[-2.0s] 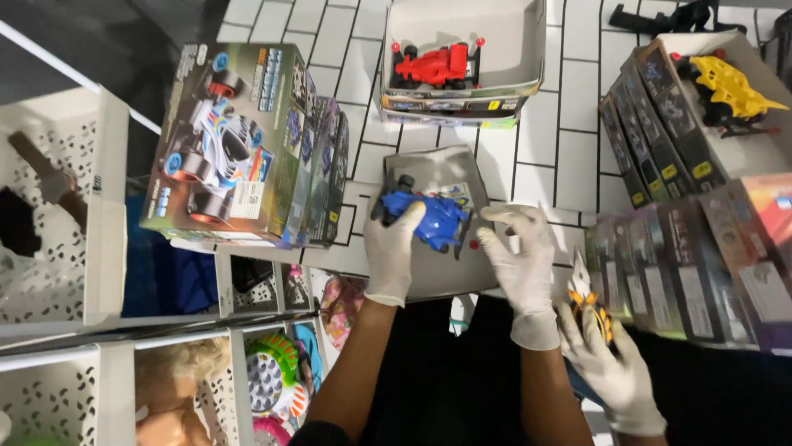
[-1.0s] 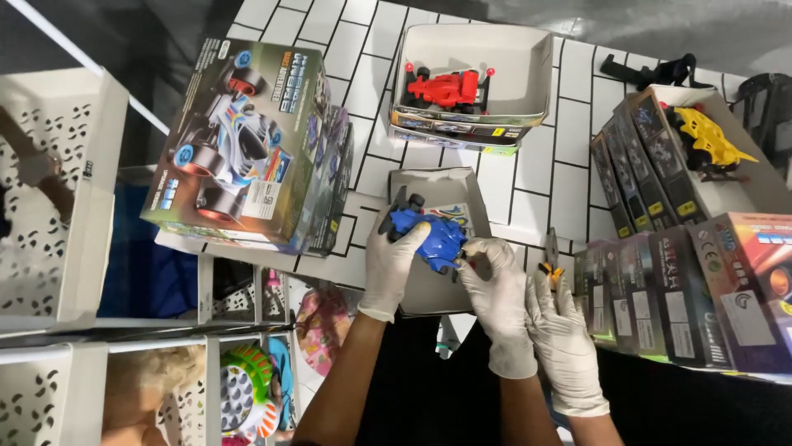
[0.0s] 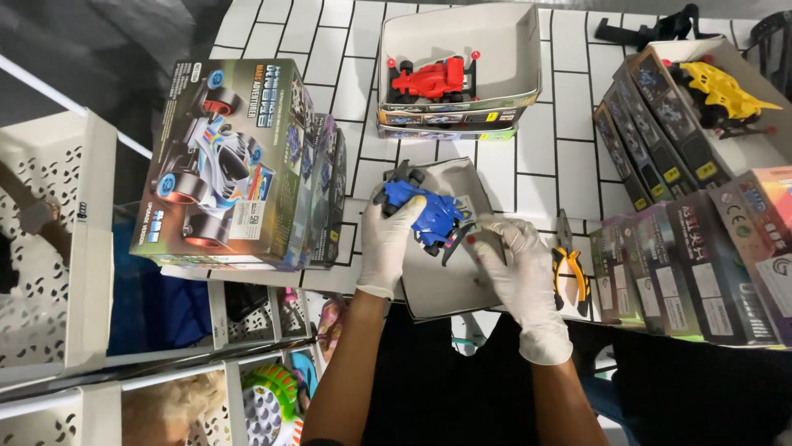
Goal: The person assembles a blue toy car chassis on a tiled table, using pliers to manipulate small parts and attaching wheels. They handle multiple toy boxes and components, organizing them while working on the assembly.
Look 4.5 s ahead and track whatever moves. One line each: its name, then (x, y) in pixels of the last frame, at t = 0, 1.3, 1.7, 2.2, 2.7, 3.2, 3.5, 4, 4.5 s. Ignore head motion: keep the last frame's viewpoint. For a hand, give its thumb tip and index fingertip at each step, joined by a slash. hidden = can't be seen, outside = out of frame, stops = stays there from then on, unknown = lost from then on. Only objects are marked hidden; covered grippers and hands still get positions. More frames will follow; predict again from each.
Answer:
blue toy car body shell: (428, 213) (483, 225) (462, 246) (467, 258) stops
black toy car chassis: (422, 211) (405, 210) (412, 227) (450, 208) (442, 216) (426, 215) (433, 214) (427, 219) (427, 217)
rear axle with black wheel: hidden hidden hidden hidden hidden hidden hidden (457, 246) (473, 240)
front axle with black wheel: hidden hidden hidden hidden hidden (403, 192) (407, 198) (399, 215) (398, 208)
left hand: (428, 195)/(410, 180) (377, 174)/(380, 176) (382, 182)/(398, 190) (451, 229)/(438, 194) (435, 250)/(434, 218) (416, 239)/(412, 215) (443, 251)/(424, 216) (456, 257)/(440, 234) (451, 257)/(435, 227)
right hand: (472, 246)/(481, 225) (490, 254)/(494, 209) (478, 253)/(476, 225) (451, 230)/(451, 221) (441, 233)/(442, 226) (462, 246)/(465, 226) (448, 254)/(461, 235) (462, 248)/(464, 235) (485, 243)/(475, 236)

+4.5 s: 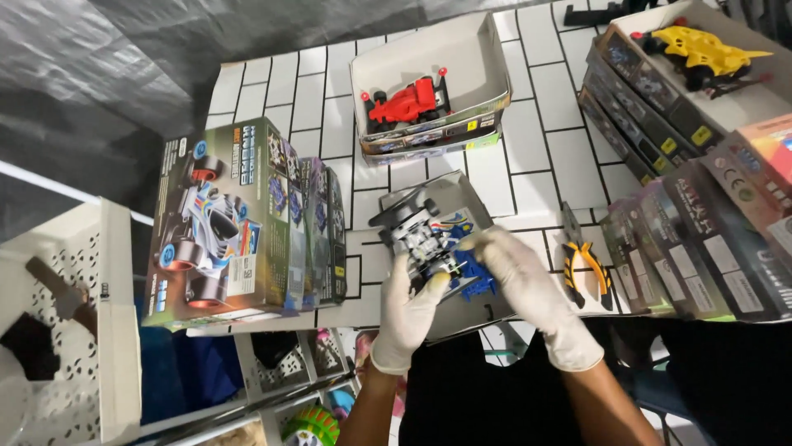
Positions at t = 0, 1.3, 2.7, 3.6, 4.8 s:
black toy car chassis: (418, 238) (449, 243) (428, 235) stops
rear axle with black wheel: (465, 253) (509, 240) (455, 258) (467, 272) (461, 287)
left hand: (447, 274)/(427, 246) (430, 254)/(423, 250) (446, 267)/(446, 254) (472, 274)/(460, 267) (459, 303)/(449, 277)
right hand: (478, 254)/(467, 249) (491, 238)/(489, 229) (459, 262)/(461, 252) (467, 269)/(476, 264) (459, 300)/(455, 275)

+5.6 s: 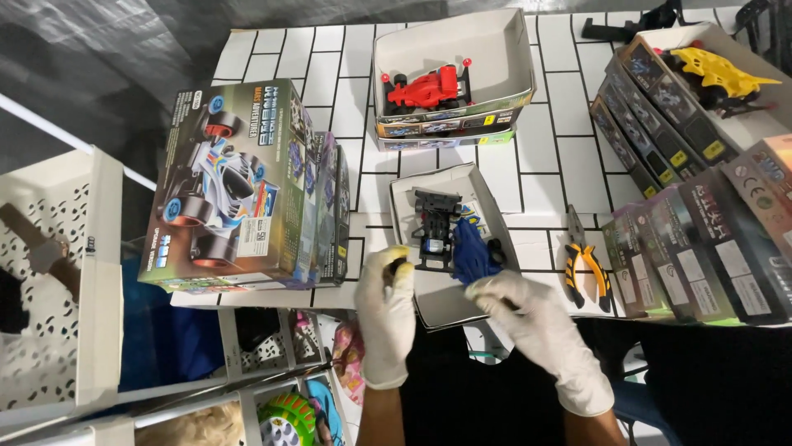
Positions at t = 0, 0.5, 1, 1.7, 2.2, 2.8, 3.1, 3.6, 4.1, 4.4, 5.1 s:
black toy car chassis: (434, 225) (434, 225) (434, 225) (434, 225) (434, 225) (434, 225) (440, 220) (439, 203) (422, 226) (427, 228) (444, 223)
small silver toy motor: (433, 247) (433, 247) (433, 247) (433, 247) (433, 247) (438, 247) (440, 247) (448, 231) hidden hidden hidden
black rubber tire ring: (395, 268) (450, 281) (439, 296) (482, 303) (492, 307) (462, 306) stops
rear axle with black wheel: (505, 301) (466, 276) (469, 276) (504, 277) (510, 276) (484, 294) stops
left hand: (413, 266)/(415, 255) (468, 285)/(455, 259) (467, 282)/(458, 277) (492, 286)/(478, 284) (495, 290)/(483, 284) (431, 236)/(413, 229) (431, 231)/(418, 227) (427, 223)/(417, 221) (446, 226)/(424, 202) (452, 225)/(432, 210) (456, 214)/(448, 204)
right hand: (478, 303)/(472, 287) (468, 286)/(470, 266) (476, 282)/(478, 273) (497, 288)/(505, 281) (501, 281)/(507, 270) (472, 274)/(465, 254) (459, 276)/(458, 259) (443, 260)/(459, 223) (444, 258)/(461, 214) (443, 254)/(465, 229) (502, 231)/(486, 231)

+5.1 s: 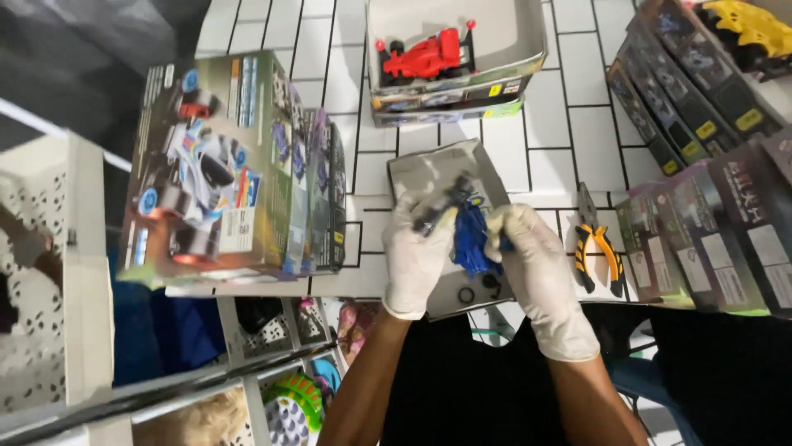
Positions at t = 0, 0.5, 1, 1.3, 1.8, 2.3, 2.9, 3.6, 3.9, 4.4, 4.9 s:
black toy car chassis: (443, 208) (433, 202) (464, 225) (485, 240) (447, 208) (448, 216) (436, 205) stops
orange and black pliers: (593, 233) (593, 233) (593, 233) (593, 233) (593, 233) (593, 233) (593, 233) (564, 229) (491, 253) (497, 262) (489, 274)
small silver toy motor: hidden hidden hidden hidden (532, 229) (538, 231) (485, 234) (439, 232) (434, 234) (432, 239) (432, 246)
left hand: (456, 200)/(446, 189) (450, 209)/(439, 192) (477, 224)/(474, 208) (485, 235)/(485, 213) (459, 205)/(441, 184) (464, 204)/(415, 160) (497, 248)/(491, 228) (432, 233)/(459, 226) (421, 226)/(449, 216) (427, 235)/(449, 217) (409, 249)/(434, 210)
right hand: (505, 218)/(488, 218) (454, 228)/(482, 213) (462, 229)/(488, 216) (464, 225)/(489, 211) (519, 231)/(513, 215) (528, 247)/(528, 204) (507, 261)/(526, 206) (578, 257)/(583, 242) (493, 281)/(513, 280) (499, 303)/(516, 304) (487, 307)/(497, 299)

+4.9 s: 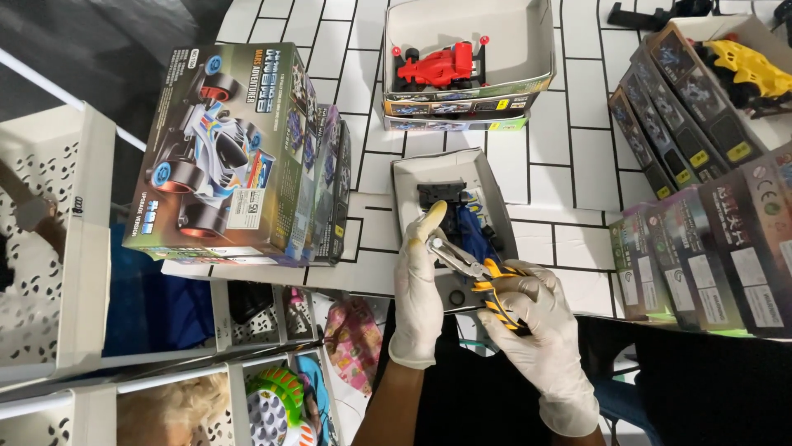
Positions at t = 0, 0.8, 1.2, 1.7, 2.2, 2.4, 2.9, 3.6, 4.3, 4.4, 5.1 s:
black toy car chassis: (443, 202) (443, 202) (443, 202) (443, 202) (443, 202) (443, 202) (471, 215) (412, 192) (430, 210) stops
orange and black pliers: (486, 275) (494, 282) (481, 303) (560, 234) (551, 229) (561, 229) stops
small silver toy motor: (434, 243) hidden hidden hidden (451, 277) (451, 277) hidden hidden hidden hidden hidden
front axle with black wheel: hidden hidden hidden hidden hidden hidden (448, 196) (410, 205) (385, 223) (405, 229) (459, 237)
left hand: (413, 242)/(439, 209) (462, 247)/(469, 245) (449, 237)/(458, 249) (475, 288)/(468, 268) (439, 240)/(414, 216) (439, 242)/(419, 224) (459, 252)/(445, 231) (433, 205)/(431, 200) (393, 209)/(400, 201) (422, 220)/(427, 211) (461, 242)/(456, 234)
right hand: (482, 307)/(492, 300) (501, 317)/(513, 314) (474, 332)/(489, 339) (549, 272)/(570, 259) (539, 262)/(550, 248) (526, 263)/(534, 248) (490, 203)/(491, 193) (519, 191)/(512, 181) (475, 201)/(470, 187) (484, 208)/(474, 171) (451, 245)/(462, 227)

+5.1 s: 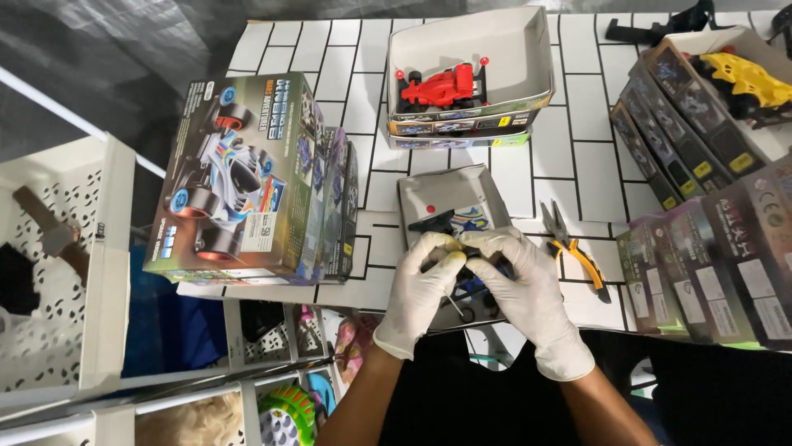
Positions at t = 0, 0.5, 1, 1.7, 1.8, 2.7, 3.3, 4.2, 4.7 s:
front axle with black wheel: (462, 254) (480, 253) (491, 248) (486, 253) (484, 248) (455, 295) (475, 272) (504, 264) (512, 266)
left hand: (464, 259)/(460, 251) (480, 252)/(473, 248) (488, 249)/(483, 249) (467, 253)/(470, 241) (456, 256)/(459, 239) (431, 269)/(446, 255) (473, 277)/(466, 272) (499, 266)/(492, 266) (502, 272)/(493, 270)
right hand: (454, 262)/(464, 244) (480, 253)/(486, 244) (490, 250)/(497, 245) (501, 242)/(493, 231) (501, 240)/(484, 222) (483, 300)/(466, 278) (476, 286)/(478, 271) (502, 269)/(514, 265) (521, 265)/(516, 255)

